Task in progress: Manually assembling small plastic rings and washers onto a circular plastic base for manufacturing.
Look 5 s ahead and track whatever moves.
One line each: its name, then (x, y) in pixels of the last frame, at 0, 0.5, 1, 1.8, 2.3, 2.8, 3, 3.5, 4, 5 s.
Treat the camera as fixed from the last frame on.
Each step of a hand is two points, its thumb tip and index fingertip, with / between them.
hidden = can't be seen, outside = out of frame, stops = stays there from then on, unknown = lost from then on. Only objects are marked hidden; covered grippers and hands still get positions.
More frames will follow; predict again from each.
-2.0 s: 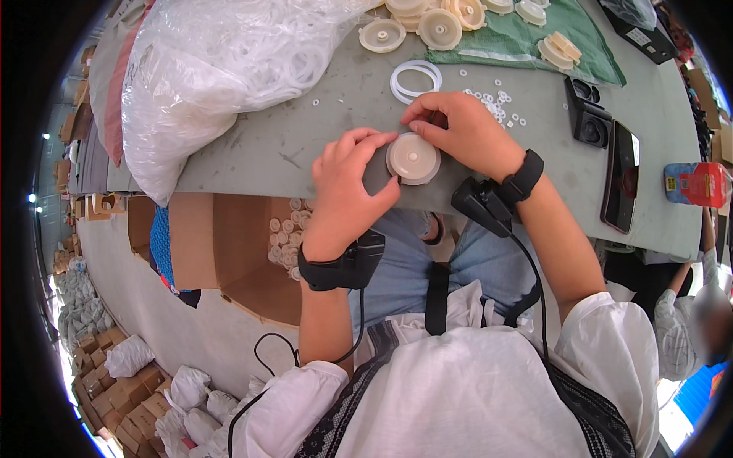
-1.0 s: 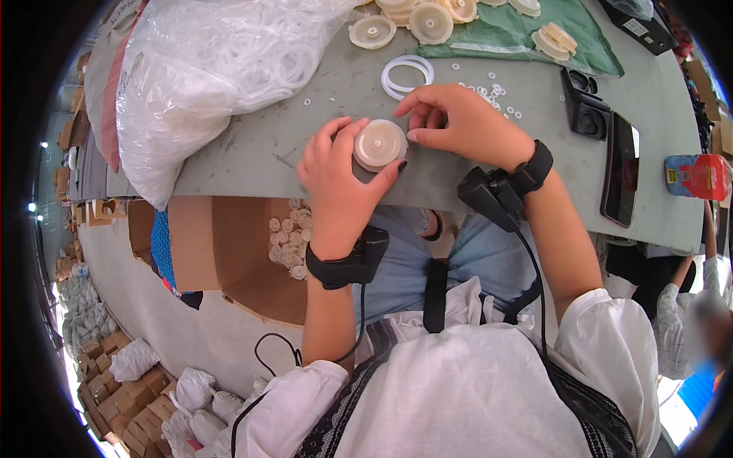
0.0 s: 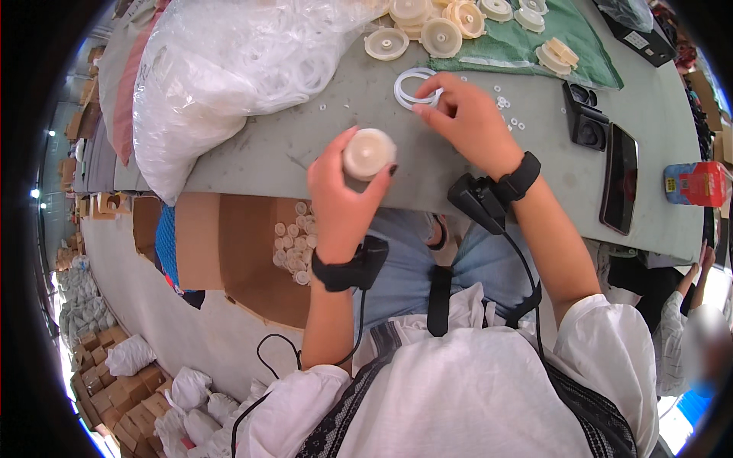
round cream plastic base: (369, 153) (269, 260) hidden hidden hidden hidden hidden hidden hidden hidden
round cream plastic base: (386, 44) (386, 44) (386, 44) (384, 70) (391, 110) (381, 118) (377, 120) (372, 122) (379, 106) (322, 130)
white plastic ring: (418, 86) (423, 87) (423, 79) (408, 79) (389, 111) (379, 117) (376, 120) (370, 121) (378, 106) (322, 129)
left hand: (386, 173)/(354, 135) (275, 257)/(261, 257) (278, 185)/(277, 180) (351, 70)/(371, 70) (364, 104)/(383, 102) (352, 118)/(366, 107) (349, 124)/(360, 108) (332, 119)/(352, 105) (338, 113)/(370, 92) (282, 139)/(279, 129)
right hand: (420, 115)/(424, 104) (434, 90)/(443, 83) (438, 69)/(439, 64) (427, 59)/(421, 52) (401, 95)/(406, 92) (401, 91)/(395, 86) (401, 95)/(392, 85) (399, 118)/(380, 95) (402, 135)/(373, 87) (458, 49)/(464, 27)

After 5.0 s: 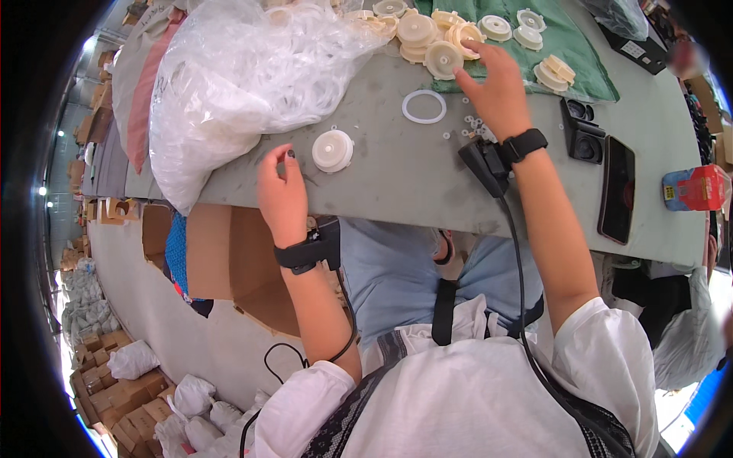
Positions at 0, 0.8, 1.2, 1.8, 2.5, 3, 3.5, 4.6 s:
round cream plastic base: (443, 60) (414, 215) (426, 188) (411, 174) (411, 174) (411, 174) (411, 174) (409, 163)
white plastic ring: (424, 106) (424, 106) (424, 106) (412, 131) (412, 158) (422, 168) (418, 161) (417, 158)
left hand: (293, 157)/(290, 148) (414, 197)/(406, 170) (435, 171)/(421, 156) (400, 137)/(385, 116) (398, 173)/(401, 165) (410, 188)/(402, 162) (399, 176)/(395, 162) (392, 155)/(392, 151)
right hand: (457, 70)/(462, 49) (465, 167)/(459, 162) (450, 125)/(449, 108) (428, 123)/(431, 117) (439, 167)/(439, 155) (444, 184)/(441, 156) (443, 168)/(441, 152) (432, 140)/(437, 138)

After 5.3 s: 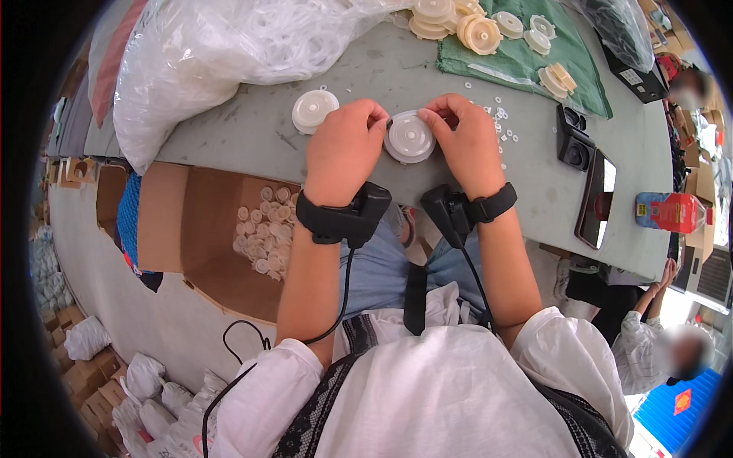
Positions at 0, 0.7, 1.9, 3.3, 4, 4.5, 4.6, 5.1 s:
round cream plastic base: (409, 136) (411, 140) (327, 109) hidden hidden hidden hidden hidden
white plastic ring: (409, 134) (406, 139) (321, 110) hidden hidden hidden hidden hidden
round beige plastic base: hidden hidden hidden hidden (441, 105) (373, 124) (369, 130) (377, 132)
round beige plastic base: (481, 34) (481, 34) (481, 34) (479, 37) (434, 88) (444, 132) (436, 132) (442, 129)
left hand: (383, 124)/(382, 124) (412, 166)/(395, 123) (337, 122)/(310, 88) (330, 144)/(331, 138) (407, 134)/(387, 79) (397, 159)/(372, 100) (387, 154)/(367, 103) (388, 155)/(373, 111)
right hand: (424, 115)/(430, 115) (431, 128)/(429, 118) (421, 119)/(426, 117) (461, 47)/(486, 1) (432, 80)/(422, 49) (427, 126)/(430, 77) (421, 134)/(425, 79) (440, 123)/(447, 87)

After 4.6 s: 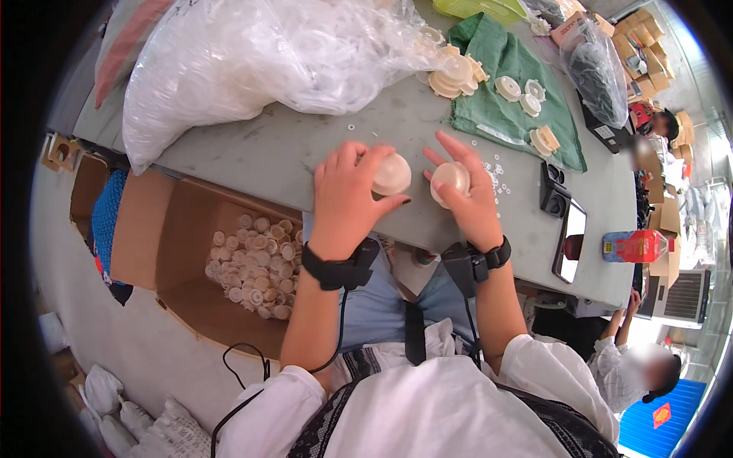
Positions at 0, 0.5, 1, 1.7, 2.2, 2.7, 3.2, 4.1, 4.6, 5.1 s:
bunch of white plastic rings: hidden hidden hidden hidden hidden (418, 13) (472, 125) (481, 128) stops
white plastic ring: hidden hidden hidden hidden hidden hidden hidden (467, 117) (394, 181) (393, 170)
left hand: (402, 198)/(393, 149) (399, 199)/(394, 157) (397, 197)/(392, 155) (399, 197)/(393, 156) (398, 195)/(395, 155) (400, 195)/(395, 155) (395, 195)/(390, 153) (407, 186)/(381, 131) (378, 186)/(368, 187) (370, 173)/(364, 168)
right hand: (437, 183)/(443, 134) (448, 174)/(458, 143) (447, 78)/(454, 57) (343, 52)/(325, 31) (354, 54)/(353, 48) (423, 5)/(411, 6) (471, 137)/(478, 116) (489, 122)/(482, 114) (414, 174)/(417, 173) (416, 170)/(420, 161)

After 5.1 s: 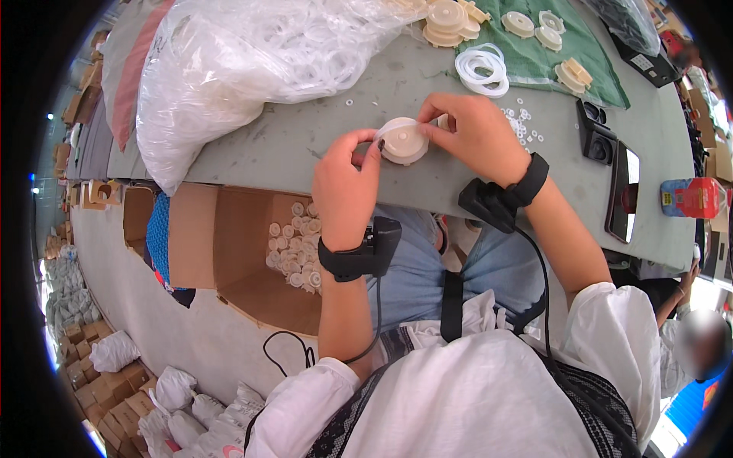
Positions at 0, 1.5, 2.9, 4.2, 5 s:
left hand: (377, 145)/(373, 141) (378, 129)/(374, 129) (412, 159)/(383, 123) (389, 148)/(377, 132) (385, 158)/(372, 149)
right hand: (425, 132)/(428, 121) (430, 130)/(418, 118) (432, 138)/(422, 121) (410, 136)/(409, 121) (424, 145)/(424, 133)

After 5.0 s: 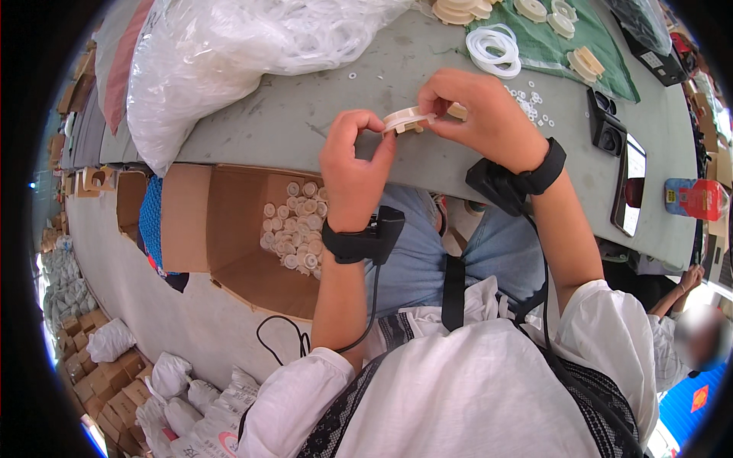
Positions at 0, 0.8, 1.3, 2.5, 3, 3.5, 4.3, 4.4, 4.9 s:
round beige plastic base: (407, 120) (409, 126) (408, 126) (389, 126) (333, 146) hidden hidden hidden hidden
white plastic ring: (405, 117) (409, 125) (408, 125) (389, 125) (330, 145) hidden hidden hidden hidden
white plastic ring: hidden hidden hidden hidden hidden hidden (483, 59) (480, 77) (454, 94)
left hand: (390, 134)/(377, 124) (395, 141)/(386, 133) (391, 142)/(386, 134) (375, 132)/(363, 132) (321, 148)/(304, 152) (310, 275)/(305, 276) (400, 127)/(387, 96) (427, 104)/(414, 75) (435, 93)/(429, 87)
right hand: (433, 122)/(433, 109) (435, 129)/(434, 117) (434, 134)/(424, 124) (422, 137)/(414, 130) (445, 120)/(435, 82) (467, 91)/(471, 46) (514, 40)/(499, 36) (505, 51)/(489, 48) (474, 88)/(472, 83)

